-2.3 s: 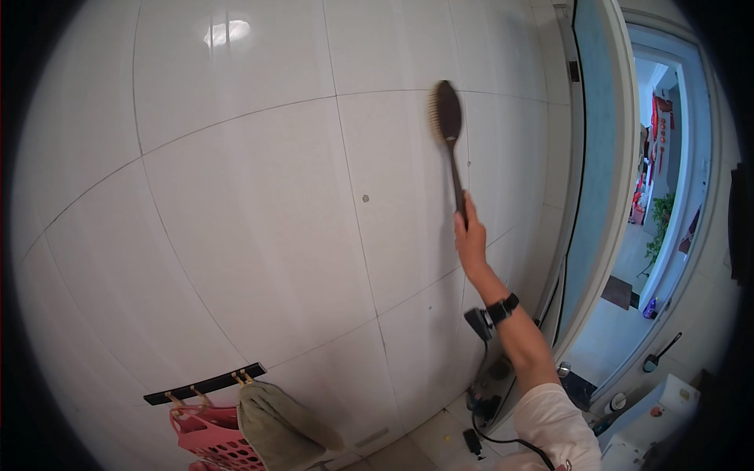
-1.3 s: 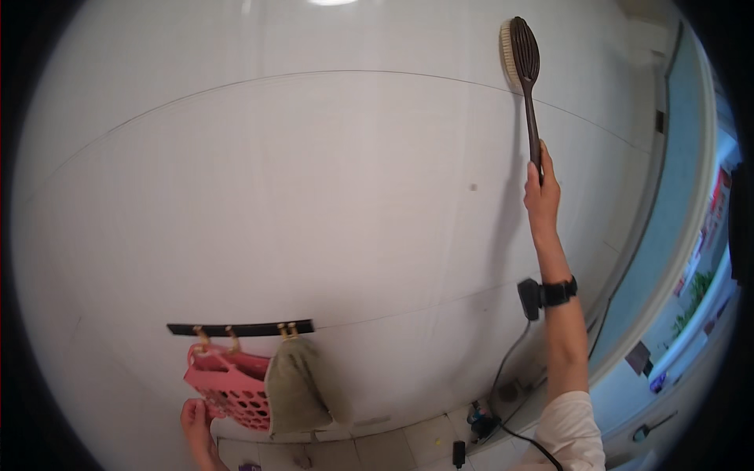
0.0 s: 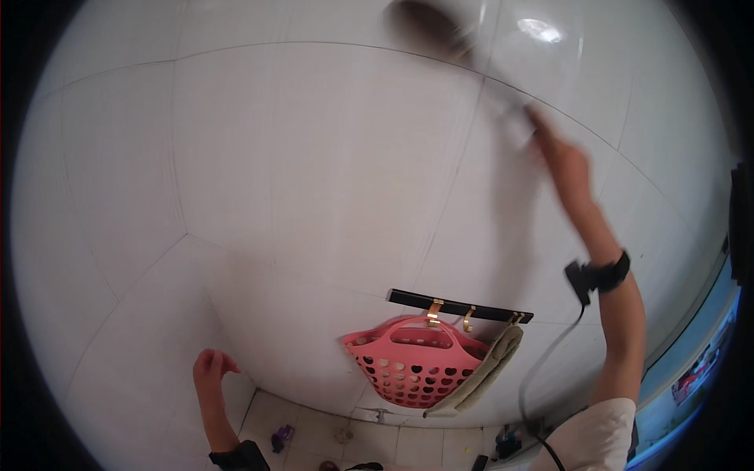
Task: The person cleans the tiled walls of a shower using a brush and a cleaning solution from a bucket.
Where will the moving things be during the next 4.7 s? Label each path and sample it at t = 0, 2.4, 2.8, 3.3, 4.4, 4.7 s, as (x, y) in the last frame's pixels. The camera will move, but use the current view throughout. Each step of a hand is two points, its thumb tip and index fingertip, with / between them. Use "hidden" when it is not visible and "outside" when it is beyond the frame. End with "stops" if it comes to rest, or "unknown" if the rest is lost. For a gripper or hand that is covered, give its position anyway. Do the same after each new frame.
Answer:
long-handled brown scrub brush: (462, 52) (200, 233) (200, 223) (199, 213) (257, 342) (268, 363)
left hand: (217, 352)/(223, 359) (166, 429)/(175, 431) (161, 451)/(171, 455) outside (241, 414)/(245, 418) (239, 422)/(243, 426)
right hand: (537, 145)/(531, 112) (254, 236)/(248, 222) (194, 200)/(194, 182) (214, 248)/(217, 251) (282, 370)/(289, 374) (292, 386)/(301, 390)

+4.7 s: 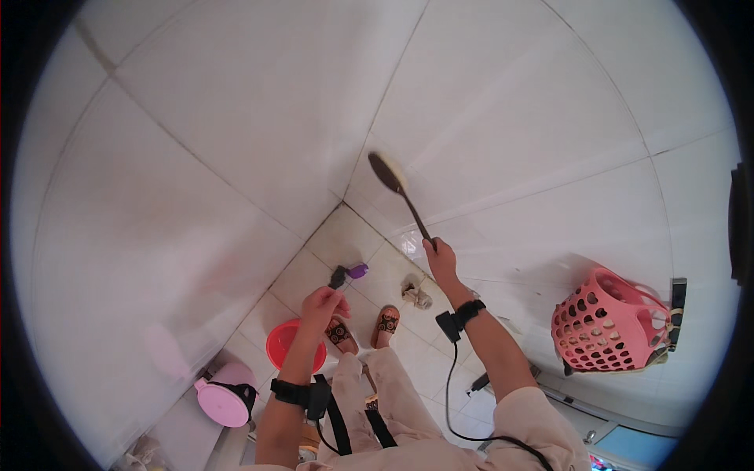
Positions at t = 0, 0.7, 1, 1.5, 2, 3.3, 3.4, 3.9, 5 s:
long-handled brown scrub brush: (402, 192) (418, 179) (394, 196) (386, 205) (339, 158) (321, 198) (323, 195) (352, 206) (417, 193)
left hand: (341, 292)/(344, 297) (366, 280)/(368, 283) (401, 255)/(397, 253) (406, 239)/(393, 238) (333, 205)/(332, 215) (312, 225)/(301, 234) (312, 226)/(302, 235) (348, 237)/(350, 251) (342, 303)/(346, 296)
right hand: (426, 241)/(432, 248) (425, 234)/(429, 239) (417, 238)/(424, 244) (404, 250)/(403, 260) (393, 259)/(387, 261) (420, 290)/(415, 292) (421, 289)/(415, 291) (421, 288)/(416, 288) (437, 223)/(440, 235)

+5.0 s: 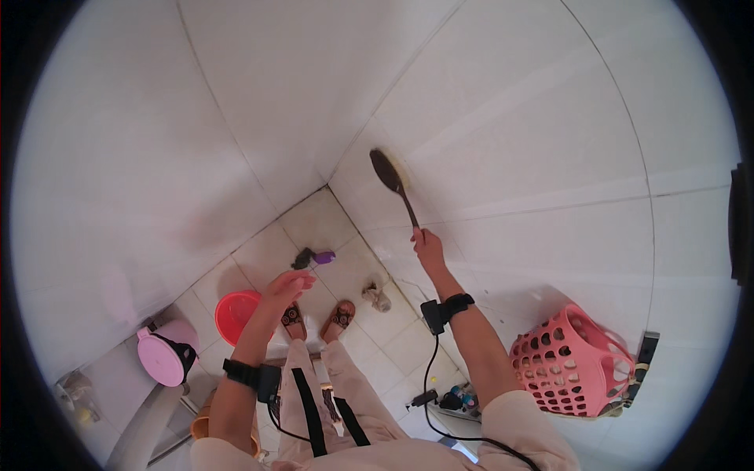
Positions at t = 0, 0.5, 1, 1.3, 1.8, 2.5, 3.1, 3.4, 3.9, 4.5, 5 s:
long-handled brown scrub brush: (402, 192) (396, 178) (403, 154) (428, 210) (429, 222) (418, 192) (395, 116) (397, 3) (302, 130) (294, 139) (291, 164)
left hand: (301, 281)/(307, 275) (281, 275)/(289, 270) (282, 284)/(290, 281) (278, 282)/(287, 280) (289, 277)/(298, 276) (229, 280)/(238, 276) (206, 298)/(215, 291) (203, 285)/(212, 276) (196, 304)/(203, 294) (224, 299)/(232, 293) (236, 295)/(245, 290)
right hand: (414, 226)/(414, 239) (410, 216)/(408, 231) (416, 205)/(409, 220) (437, 256)/(431, 266) (439, 265)/(434, 276) (429, 238)/(421, 249) (416, 195)/(390, 206) (408, 83)/(373, 112) (348, 166)/(356, 188) (322, 178)/(320, 202) (312, 200)/(311, 224)

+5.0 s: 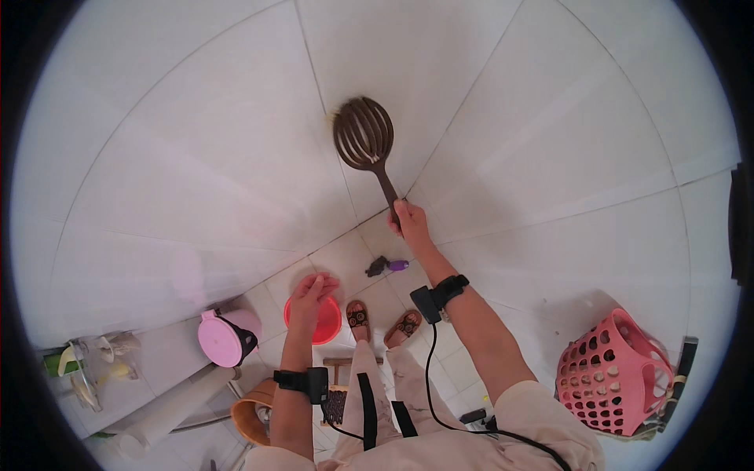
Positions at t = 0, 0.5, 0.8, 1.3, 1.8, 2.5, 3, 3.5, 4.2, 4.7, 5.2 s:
long-handled brown scrub brush: (379, 170) (372, 171) (359, 143) (365, 149) (358, 163) (347, 120) (374, 148) (375, 169) (343, 101) (338, 86) (344, 89)
left hand: (318, 278)/(326, 276) (324, 274)/(333, 272) (312, 278)/(320, 276) (315, 282)/(323, 280) (322, 276)/(329, 275) (310, 278)/(317, 276) (306, 276)/(313, 275) (298, 252)/(305, 251) (265, 250)/(261, 232) (282, 221)/(273, 234) (263, 199)/(257, 224)
right hand: (396, 201)/(394, 223) (386, 202)/(380, 223) (371, 181)/(367, 206) (376, 182)/(369, 207) (375, 194)/(373, 216) (358, 159)/(349, 188) (368, 189)/(348, 214) (373, 207)/(357, 229) (330, 165)/(297, 195) (315, 154)/(272, 191) (295, 140)/(280, 187)

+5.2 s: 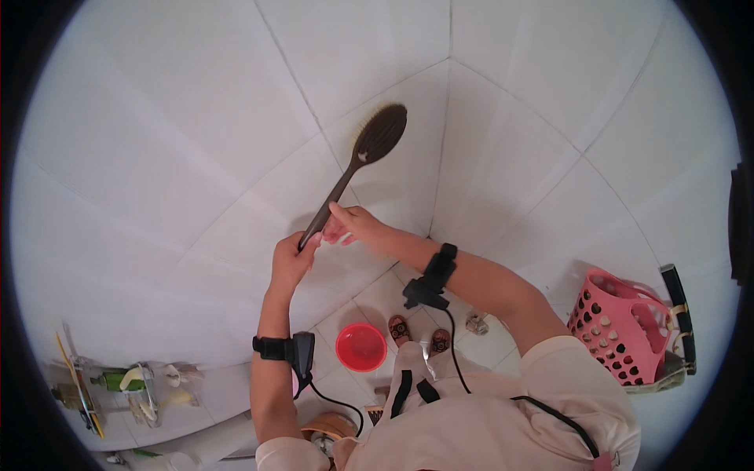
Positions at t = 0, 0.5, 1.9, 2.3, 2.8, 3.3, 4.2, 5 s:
long-handled brown scrub brush: (353, 167) (337, 168) (395, 165) (409, 139) (410, 138) (381, 98) (358, 129) (366, 94)
left hand: (318, 236)/(315, 253) (289, 238)/(275, 256) (355, 219)/(341, 234) (371, 196)/(358, 210) (369, 199)/(357, 214) (342, 185)/(337, 200) (333, 207)/(333, 225) (342, 184)/(341, 205)
right hand: (332, 200)/(326, 229) (370, 151)/(384, 147) (391, 179)/(415, 148) (397, 154)/(427, 122) (393, 158)/(424, 123) (364, 128)/(396, 78) (352, 172)/(364, 109) (360, 138)/(379, 78)

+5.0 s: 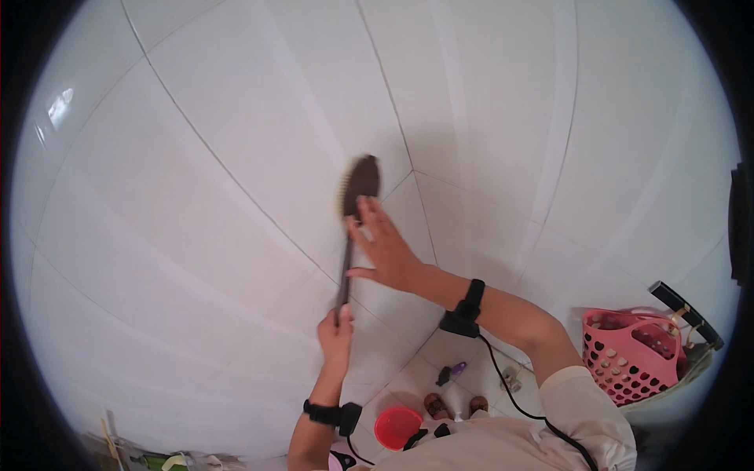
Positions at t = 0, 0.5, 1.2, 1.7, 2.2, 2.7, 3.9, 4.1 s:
long-handled brown scrub brush: (351, 226) (296, 83) (396, 287) (413, 332) (420, 399) (412, 426) (438, 409) (430, 412)
red plastic bucket: (398, 427) (398, 427) (398, 427) (398, 427) (398, 427) (405, 429) (428, 410) (422, 415)
left hand: (347, 303)/(351, 318) (294, 183)/(306, 214) (387, 354)/(379, 358) (421, 403)/(411, 398) (368, 411)/(370, 413) (387, 424)/(378, 422) (412, 409)/(409, 409) (405, 413)/(402, 411)
right hand: (352, 267)/(356, 216) (287, 126)/(295, 59) (414, 314)/(410, 303) (429, 361)/(418, 356) (443, 402)/(436, 398) (421, 430)/(419, 429) (450, 410)/(450, 409) (444, 413)/(446, 412)

